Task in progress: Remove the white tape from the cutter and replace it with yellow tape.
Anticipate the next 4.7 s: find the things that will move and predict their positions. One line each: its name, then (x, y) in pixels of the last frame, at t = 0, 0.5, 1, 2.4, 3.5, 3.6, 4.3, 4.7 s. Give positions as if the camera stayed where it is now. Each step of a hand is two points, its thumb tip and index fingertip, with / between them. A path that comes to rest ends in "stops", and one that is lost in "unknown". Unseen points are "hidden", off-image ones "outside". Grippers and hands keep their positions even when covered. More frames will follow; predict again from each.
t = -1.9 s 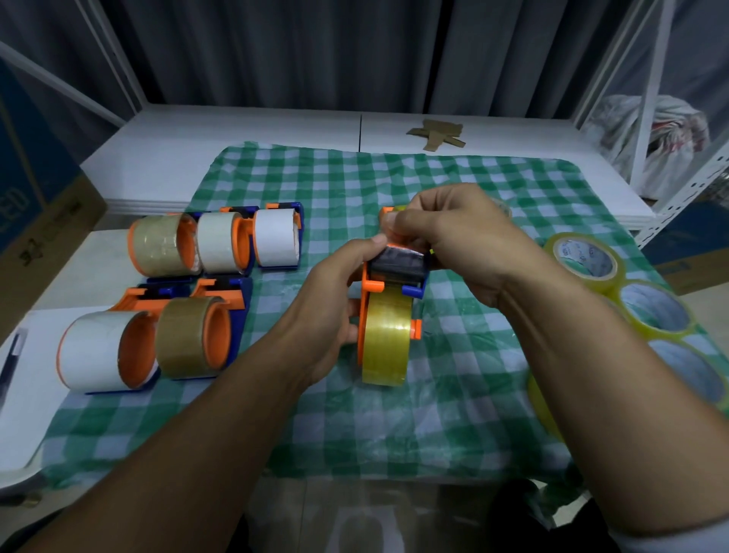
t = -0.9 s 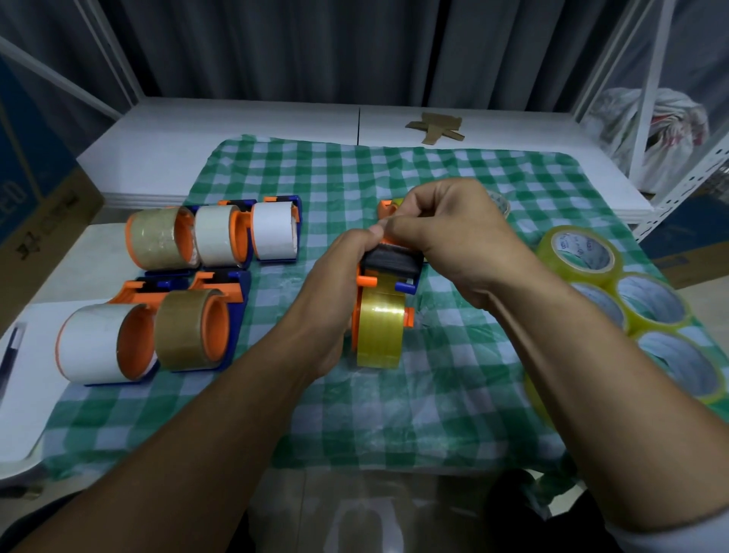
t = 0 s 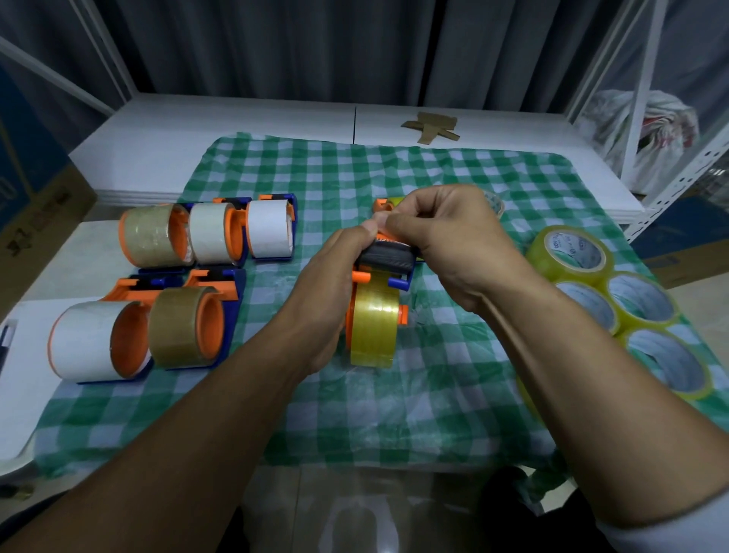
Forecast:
orange and blue tape cutter with yellowish tape: (377, 299) (376, 296) (383, 293) (357, 265) (350, 220) (351, 220) (352, 211) (356, 214)
left hand: (372, 226)/(391, 235) (376, 222)/(390, 234) (368, 219)/(387, 234) (329, 208)/(358, 228) (342, 173)/(361, 198) (343, 172)/(360, 200) (340, 194)/(362, 204) (347, 194)/(365, 205)
right hand: (378, 220)/(392, 238) (379, 220)/(394, 235) (388, 212)/(392, 220) (402, 219)/(397, 265) (388, 179)/(369, 197) (386, 177)/(368, 193) (375, 191)/(360, 201) (380, 188)/(363, 198)

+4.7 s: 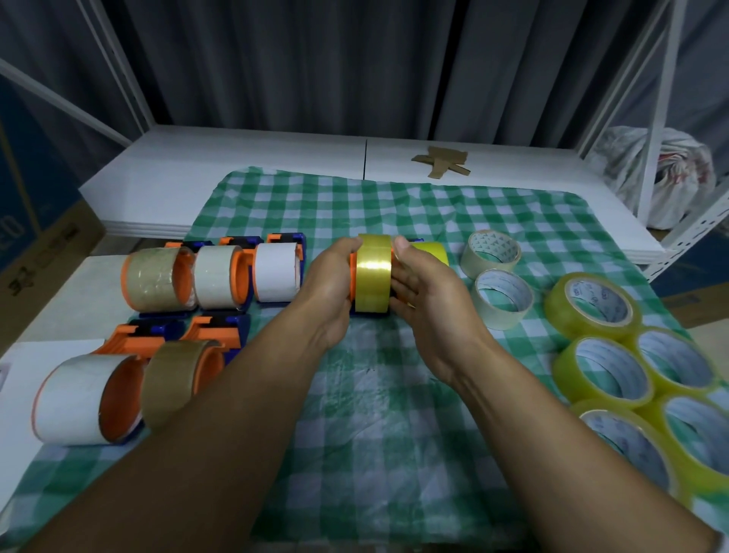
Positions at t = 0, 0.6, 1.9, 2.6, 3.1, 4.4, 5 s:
scrap of clear tape: hidden hidden (390, 288) (378, 290) (380, 300) (393, 292) (461, 319)
left hand: (359, 242)/(378, 251) (382, 228)/(385, 244) (358, 303)/(360, 302) (371, 313)/(378, 301) (370, 308)/(386, 305) (389, 299)/(399, 296) (449, 319)/(458, 318)
right hand: (395, 242)/(377, 250) (405, 242)/(399, 252) (398, 308)/(401, 289) (396, 291)/(394, 296) (393, 293)/(400, 295) (403, 297)/(401, 291) (472, 312)/(506, 297)

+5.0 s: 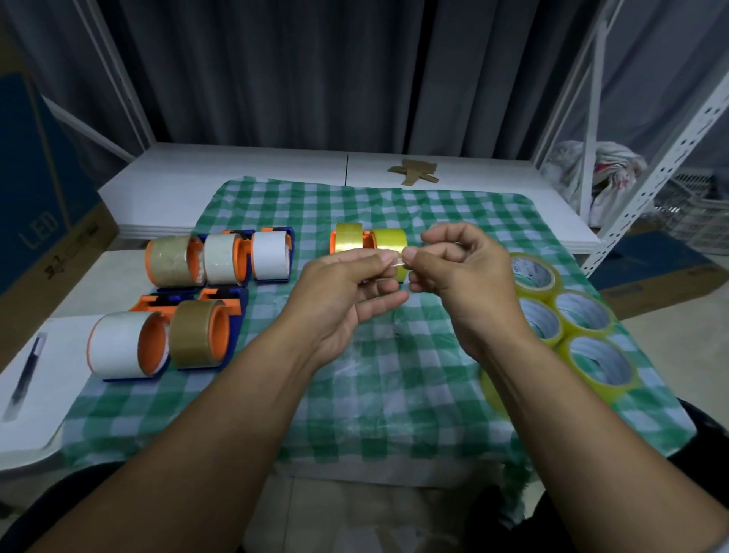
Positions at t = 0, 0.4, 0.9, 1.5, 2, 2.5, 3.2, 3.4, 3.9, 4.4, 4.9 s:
scrap of clear tape: (399, 260) (415, 257) (504, 278) (569, 273) hidden hidden hidden hidden hidden hidden hidden
left hand: (391, 260)/(398, 261) (408, 267)/(423, 258) (495, 277)/(501, 279) (560, 280)/(575, 293) (610, 284)/(621, 302) (700, 336)/(708, 340) (691, 331)/(701, 337) (658, 308)/(668, 314) (465, 256)/(470, 260) (284, 247)/(290, 248) (236, 233)/(251, 242)
right hand: (405, 253)/(426, 242) (421, 255)/(420, 266) (504, 271)/(507, 278) (568, 266)/(577, 284) (638, 299)/(645, 303) outside outside (688, 343)/(678, 347) (495, 281)/(494, 287) (327, 269)/(322, 270) (263, 261)/(277, 264)

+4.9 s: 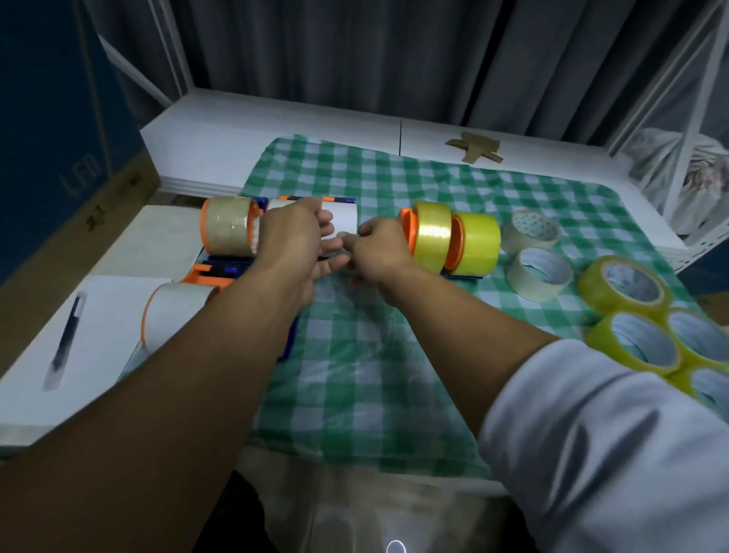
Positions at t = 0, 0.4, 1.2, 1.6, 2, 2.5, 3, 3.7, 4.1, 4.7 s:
orange and blue tape cutter: (339, 210) (341, 218) (366, 150) (396, 140) (457, 151) (450, 188) (437, 192) (438, 199) (434, 191) (442, 201)
white tape roll: (341, 220) (339, 226) (383, 167) (419, 190) (462, 214) (457, 248) (440, 251) (438, 254) (431, 249) (444, 261)
left hand: (314, 202)/(332, 216) (309, 203)/(322, 207) (348, 117)/(376, 151) (423, 139)/(455, 146) (485, 177)/(516, 179) (483, 215)/(518, 220) (458, 215)/(491, 225) (452, 215)/(482, 230) (439, 205)/(474, 229) (462, 226)/(487, 235)
right hand: (333, 237)/(351, 243) (343, 241)/(349, 242) (412, 199)/(406, 195) (473, 240)/(470, 237) (558, 160)/(506, 218) (509, 197)/(466, 224) (479, 223)/(455, 230) (486, 231)/(461, 238) (486, 227)/(459, 228) (483, 218)/(434, 250)

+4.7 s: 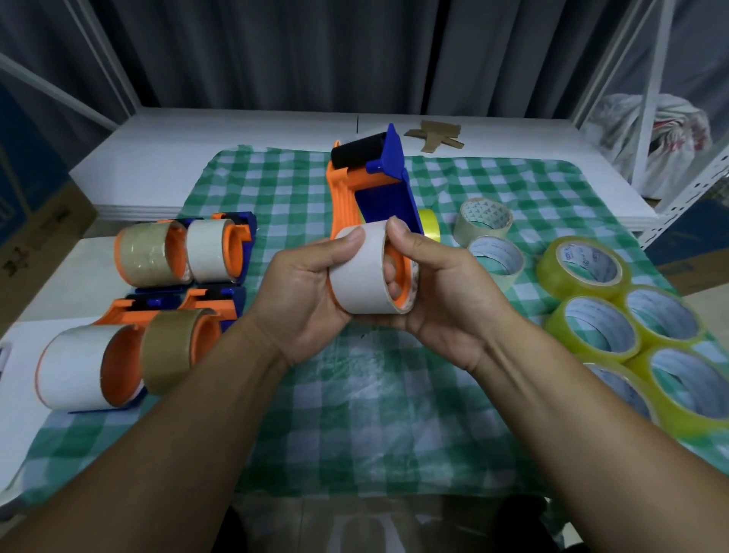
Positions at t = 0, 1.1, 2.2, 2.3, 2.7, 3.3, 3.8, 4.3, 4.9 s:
orange and blue tape cutter: (371, 203) (373, 205) (354, 210) (356, 209) (350, 213) (379, 216) (386, 227) (387, 230) (415, 271)
white tape roll: (374, 268) (383, 272) (379, 259) (384, 259) (411, 253) (486, 297) (496, 305) (496, 308) (500, 319)
left hand: (365, 234)/(402, 239) (367, 242)/(401, 241) (332, 203)/(363, 224) (336, 202)/(362, 223) (357, 214)/(367, 232) (400, 238)/(402, 242) (419, 266)/(408, 245) (420, 271)/(411, 251) (445, 302)/(445, 297)
right hand: (383, 223)/(353, 260) (387, 240)/(360, 253) (357, 293)/(383, 221) (362, 297)/(385, 219) (394, 234)/(408, 218) (460, 301)/(495, 244) (476, 321)/(507, 258) (481, 329)/(505, 263) (468, 335)/(492, 287)

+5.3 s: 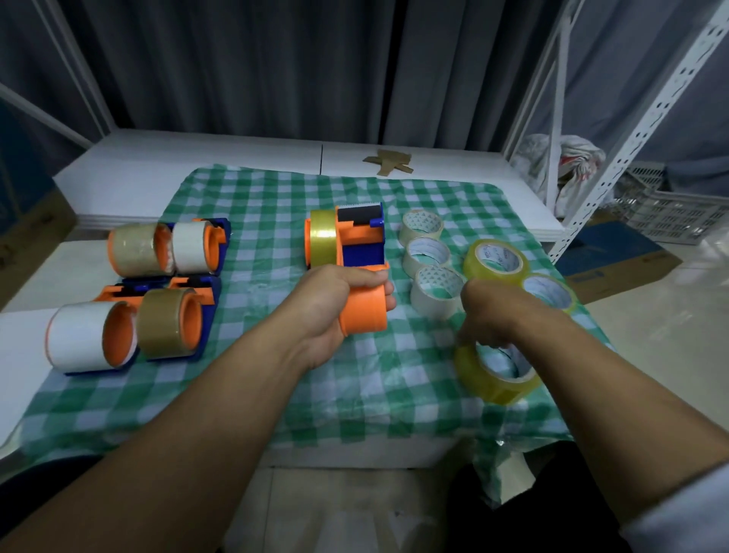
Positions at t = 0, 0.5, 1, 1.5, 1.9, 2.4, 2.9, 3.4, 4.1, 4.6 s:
orange and blue tape cutter: (362, 265) (348, 275) (336, 266) (312, 229) (325, 225) (323, 216) (321, 210) (314, 210) (323, 201) (317, 204)
yellow tape roll: (498, 367) (496, 369) (454, 323) (377, 270) (376, 264) (363, 259) (362, 251) (349, 249) (344, 252) (329, 256)
left hand: (387, 280)/(389, 278) (374, 292)/(374, 287) (368, 283)/(367, 280) (331, 253)/(340, 249) (328, 236)/(337, 242) (324, 224)/(325, 229) (322, 208)/(325, 219) (308, 207)/(318, 223) (294, 192)/(339, 220) (290, 188)/(346, 224)
right hand: (463, 339)/(476, 319) (462, 348)/(471, 330) (421, 284)/(429, 283) (380, 225)/(369, 226) (385, 225)/(373, 221) (369, 220)/(359, 217) (369, 192)/(347, 198) (321, 239)/(335, 197) (330, 259)/(340, 200) (331, 273)/(337, 208)

